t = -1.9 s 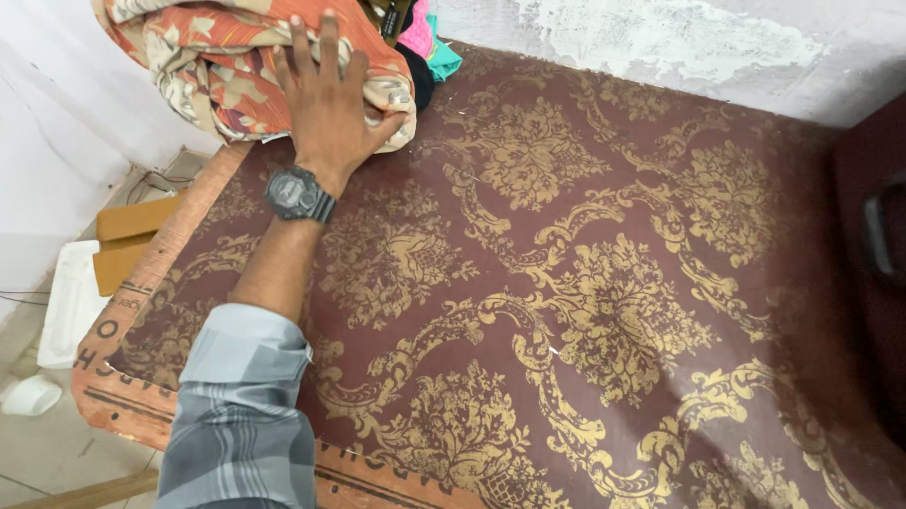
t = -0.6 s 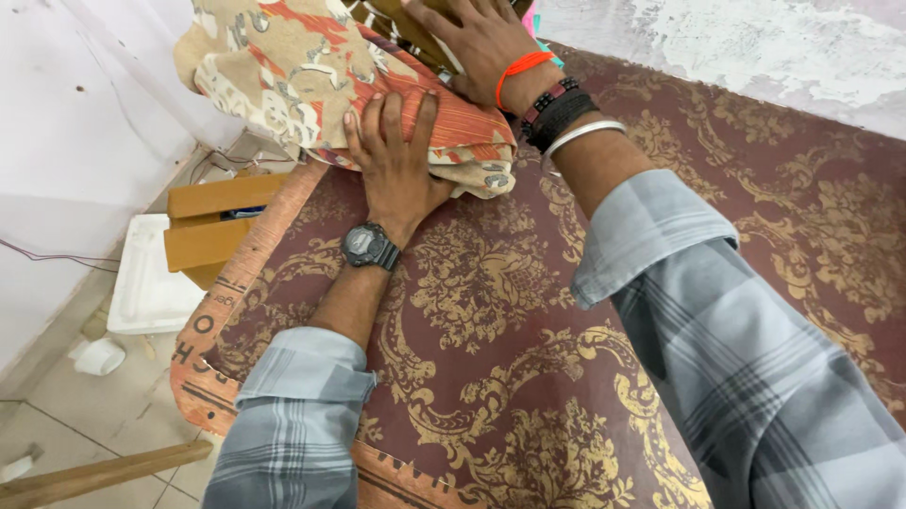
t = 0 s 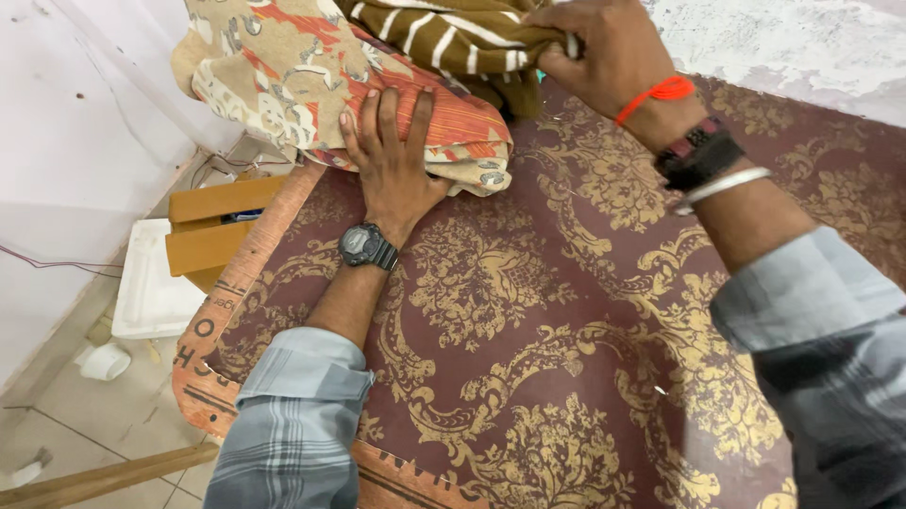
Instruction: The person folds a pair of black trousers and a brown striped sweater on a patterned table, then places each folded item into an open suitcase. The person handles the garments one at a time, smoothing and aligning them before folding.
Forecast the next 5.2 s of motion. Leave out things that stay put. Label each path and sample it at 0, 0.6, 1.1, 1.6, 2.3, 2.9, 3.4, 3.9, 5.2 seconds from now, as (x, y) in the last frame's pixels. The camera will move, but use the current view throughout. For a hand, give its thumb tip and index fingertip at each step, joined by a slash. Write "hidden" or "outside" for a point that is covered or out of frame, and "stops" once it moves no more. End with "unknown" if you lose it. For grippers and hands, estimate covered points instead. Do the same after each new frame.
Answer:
orange and beige floral cloth: (328, 85) (362, 83) (436, 222) stops
brown sweater with white stripes: (460, 40) (629, 309) (636, 340) (667, 362) (696, 388) (747, 395) (731, 367) (756, 370) (684, 391)
left hand: (477, 165)/(424, 94) (471, 164)/(436, 87) (564, 238)/(552, 169) (642, 333)/(639, 267) (630, 291)/(607, 280) (676, 356)/(666, 324) (655, 503)/(702, 458) (634, 422)/(664, 385) outside/(634, 495)
right hand: (546, 49)/(532, 26) (789, 451)/(739, 407) (769, 462)/(716, 424) (738, 403)/(724, 354) (818, 395)/(818, 363) outside/(903, 344) outside outside (784, 455)/(766, 421)

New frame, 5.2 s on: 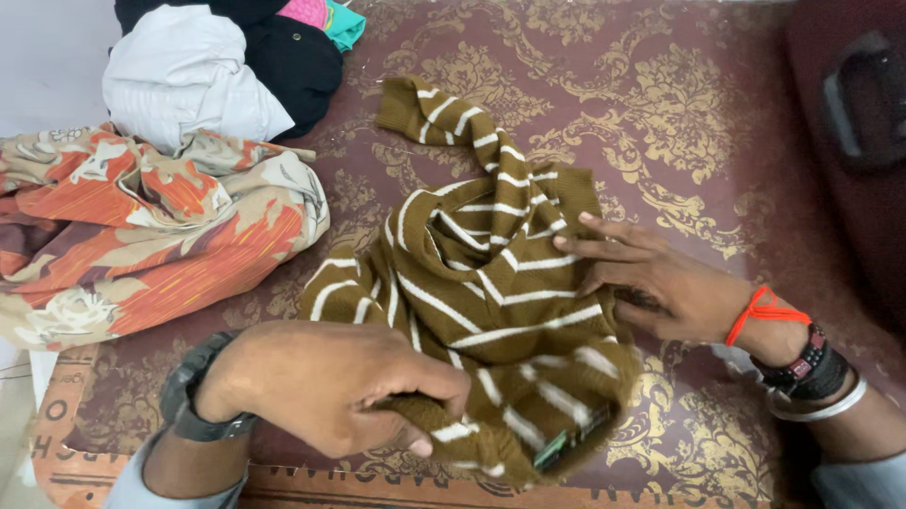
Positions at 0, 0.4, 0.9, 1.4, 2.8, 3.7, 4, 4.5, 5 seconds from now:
brown sweater with white stripes: (488, 297) (519, 305) (510, 310) (521, 307) (571, 238) (557, 220) (544, 213) (552, 210) (560, 215)
left hand: (419, 446)/(443, 408) (369, 219)/(377, 202) (348, 165)/(347, 155) (353, 209)/(345, 202) (400, 43)/(412, 44) (392, 114)/(376, 123) (353, 83)/(335, 55) (523, 238)/(503, 160) (471, 270)/(460, 175)
right hand: (612, 316)/(588, 293) (685, 320)/(666, 304) (678, 296)/(666, 274) (776, 182)/(792, 178) outside/(838, 1) (672, 166)/(678, 136) (668, 171)/(681, 125) (680, 208)/(694, 123) (718, 225)/(723, 124)

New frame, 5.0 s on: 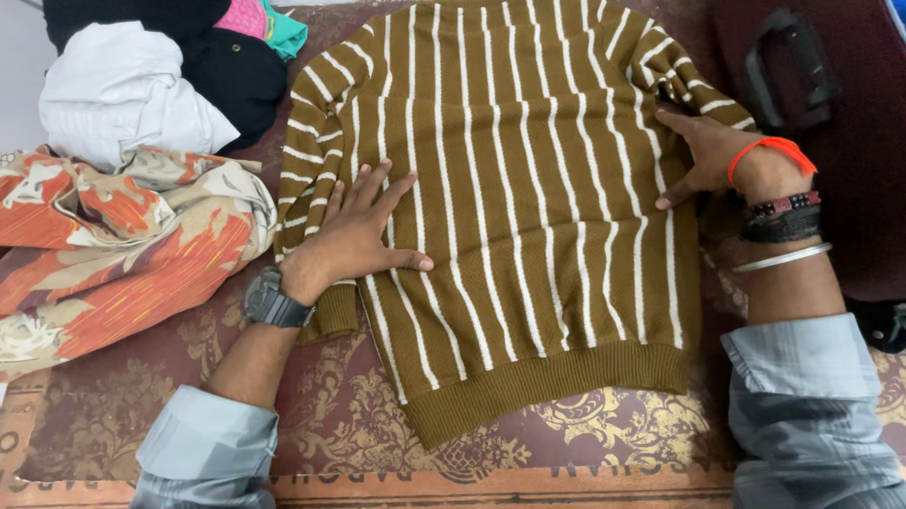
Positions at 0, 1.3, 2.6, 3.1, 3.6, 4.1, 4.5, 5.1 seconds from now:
brown sweater with white stripes: (512, 209) (514, 256) (510, 275) (498, 276) (501, 268) (501, 259) stops
left hand: (426, 270)/(409, 176) (374, 398)/(380, 400) (363, 323)/(344, 319) (395, 217)/(386, 219) (449, 112)/(443, 94) (466, 117)/(441, 71) (408, 88)/(395, 55) (393, 81)/(395, 67)
right hand: (663, 209)/(660, 112) (686, 401)/(665, 398) (653, 278)/(652, 242) (609, 192)/(610, 175) (523, 106)/(518, 93) (516, 116)/(521, 68) (552, 95)/(553, 75) (548, 91)/(556, 55)

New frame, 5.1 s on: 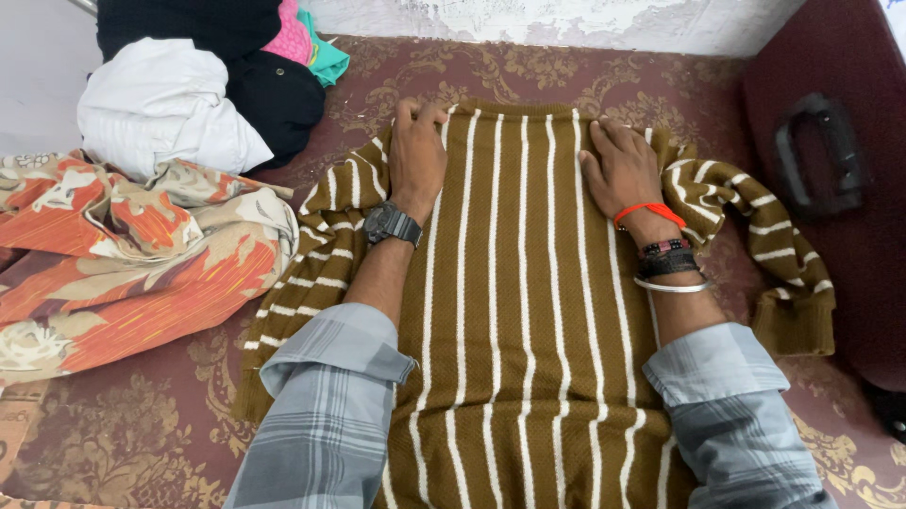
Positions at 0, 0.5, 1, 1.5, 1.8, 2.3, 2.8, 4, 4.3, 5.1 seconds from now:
brown sweater with white stripes: (527, 308) (526, 309) (527, 310) (524, 306) (526, 307) (525, 307) (532, 294) (537, 272) (539, 277) (538, 294)
left hand: (436, 127)/(439, 115) (501, 156)/(505, 151) (508, 168)/(496, 123) (507, 169)/(496, 125) (504, 164)/(481, 120) (477, 163)/(426, 129) (486, 159)/(435, 113) (484, 125)/(443, 94) (482, 134)/(451, 106) (467, 394)/(456, 382)
right hand: (586, 153)/(597, 120) (547, 172)/(534, 159) (538, 182)/(556, 130) (539, 176)/(549, 131) (540, 176)/(555, 130) (567, 167)/(617, 150) (567, 168)/(613, 127) (589, 146)/(615, 120) (586, 159)/(607, 132) (643, 415)/(640, 400)

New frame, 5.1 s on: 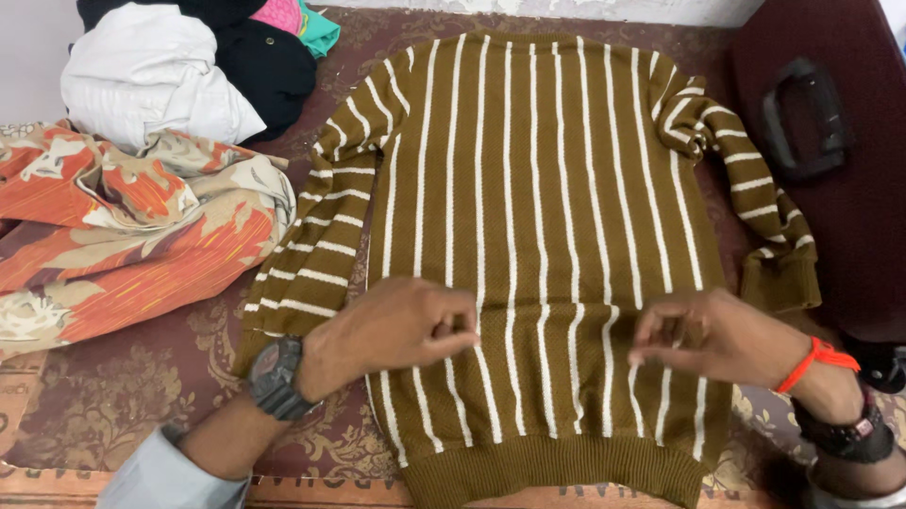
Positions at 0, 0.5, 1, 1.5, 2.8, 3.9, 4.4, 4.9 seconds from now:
left hand: (470, 352)/(459, 342) (466, 462)/(484, 423) (472, 488)/(501, 427) (474, 466)/(476, 442) (507, 360)/(508, 339) (332, 276)/(273, 259) (321, 281)/(285, 293) (316, 180)/(310, 167)
right hand: (640, 368)/(637, 355) (637, 469)/(635, 436) outside/(648, 480) (629, 505)/(614, 458) (640, 370)/(621, 350) (640, 374)/(655, 322) (460, 173)/(462, 160) (488, 124)/(468, 134)

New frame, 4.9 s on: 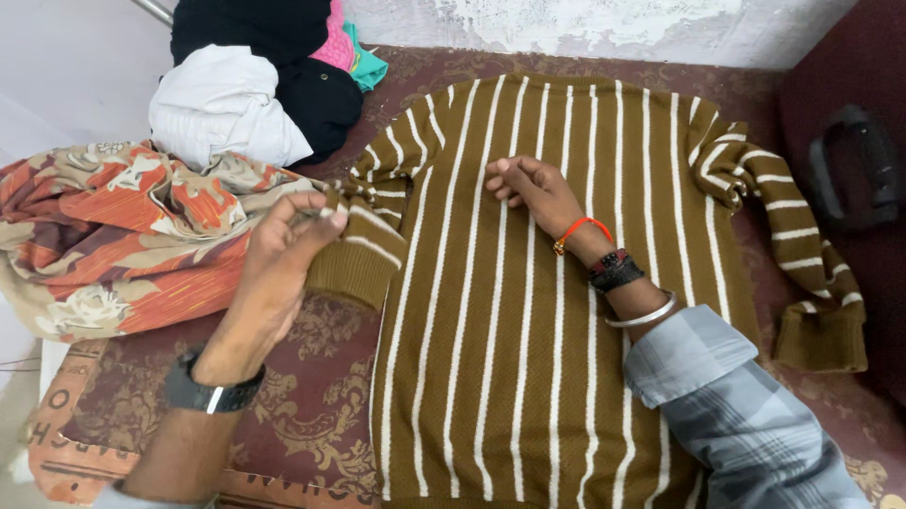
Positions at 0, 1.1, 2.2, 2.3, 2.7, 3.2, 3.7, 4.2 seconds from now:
brown sweater with white stripes: (559, 290) (554, 299) (584, 291) (586, 292) (582, 299) (578, 291) stops
left hand: (336, 218)/(333, 205) (393, 401)/(362, 408) outside/(489, 443) outside/(519, 467) outside/(504, 466) outside/(505, 478) outside/(497, 483) outside/(498, 483)
right hand: (508, 165)/(491, 173) (540, 177)/(542, 172) (627, 122)/(635, 112) (630, 128)/(643, 117) (581, 134)/(605, 114) (517, 135)/(528, 129) (585, 74)/(583, 90) (567, 98)/(588, 79)

